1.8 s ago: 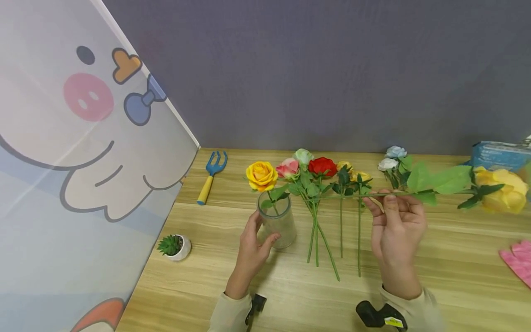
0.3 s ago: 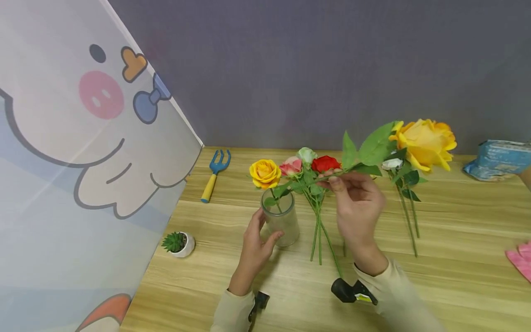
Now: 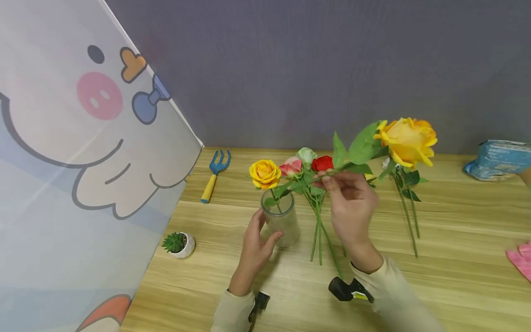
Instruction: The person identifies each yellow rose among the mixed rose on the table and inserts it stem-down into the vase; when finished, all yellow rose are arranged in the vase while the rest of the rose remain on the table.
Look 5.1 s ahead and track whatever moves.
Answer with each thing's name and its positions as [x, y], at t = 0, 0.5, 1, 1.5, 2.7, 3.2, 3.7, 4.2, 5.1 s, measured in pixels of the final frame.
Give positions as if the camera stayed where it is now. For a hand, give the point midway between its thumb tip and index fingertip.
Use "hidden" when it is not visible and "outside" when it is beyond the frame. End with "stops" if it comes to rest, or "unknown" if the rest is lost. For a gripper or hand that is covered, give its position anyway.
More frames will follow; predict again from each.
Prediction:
yellow rose: [373, 155] [349, 154] [333, 155] [322, 158] [271, 213] stops
left hand: [276, 222] [276, 222] [276, 222] [275, 222] [276, 222] [260, 227] [267, 229] stops
right hand: [325, 175] [311, 176] [304, 180] [300, 183] [305, 206] [381, 234] [402, 234] [390, 226] [377, 218]

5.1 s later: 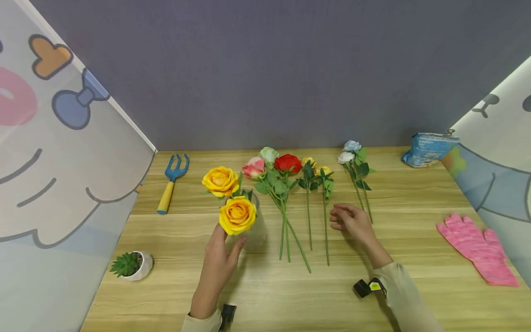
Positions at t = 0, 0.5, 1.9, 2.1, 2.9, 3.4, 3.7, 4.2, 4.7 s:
yellow rose: [324, 189] [324, 189] [325, 191] [325, 191] [330, 186] [335, 182] [342, 178] [353, 176] [362, 177]

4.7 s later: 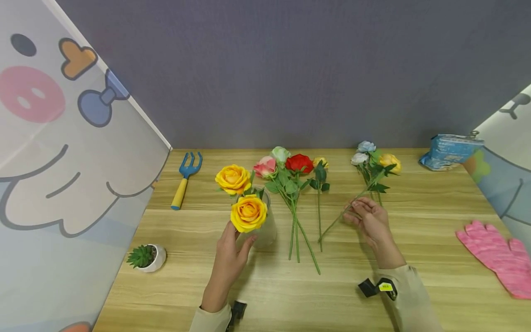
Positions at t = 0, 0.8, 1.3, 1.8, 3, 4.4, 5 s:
yellow rose: [376, 179] [382, 180] [391, 180] [400, 181] [413, 182] [419, 177] [410, 171]
right hand: [357, 204] [360, 200] [367, 197] [371, 195] [380, 192] [376, 191] [365, 185]

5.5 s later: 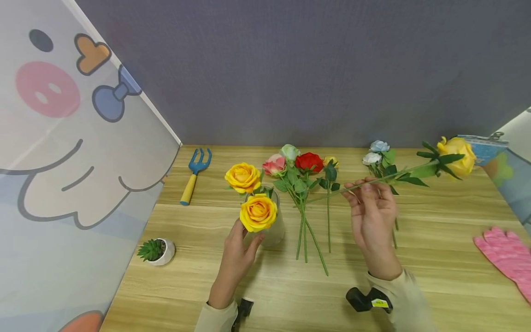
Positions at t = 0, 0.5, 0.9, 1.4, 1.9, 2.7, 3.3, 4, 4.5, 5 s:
yellow rose: [419, 170] [414, 161] [412, 155] [403, 149] [382, 142] [327, 142] [304, 152] [270, 176] stops
right hand: [370, 183] [363, 175] [359, 169] [344, 167] [322, 169] [290, 173] [277, 187] [323, 195] [354, 183] [349, 189]

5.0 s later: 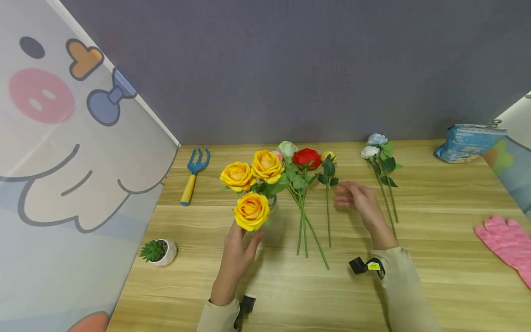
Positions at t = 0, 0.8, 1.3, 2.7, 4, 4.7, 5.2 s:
yellow rose: [328, 176] [328, 176] [328, 176] [328, 175] [336, 177] [340, 173] [343, 168]
right hand: [347, 184] [343, 188] [338, 194] [329, 195] [332, 194] [335, 194] [340, 190]

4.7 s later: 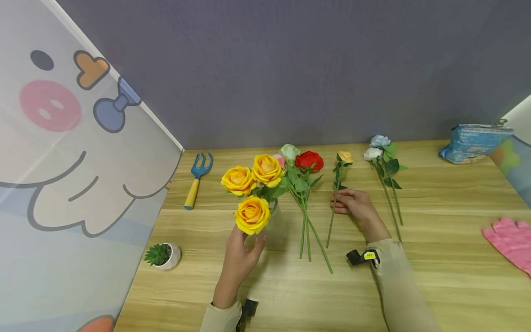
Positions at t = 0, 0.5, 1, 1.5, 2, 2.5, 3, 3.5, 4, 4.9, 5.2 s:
yellow rose: [339, 175] [343, 171] [355, 162] [361, 160] [376, 160] [388, 160] [397, 160] [400, 159] [406, 159] [426, 156] [432, 155]
right hand: [337, 196] [342, 192] [346, 184] [351, 181] [358, 179] [363, 176] [372, 173] [373, 171] [376, 171] [390, 167] [392, 166]

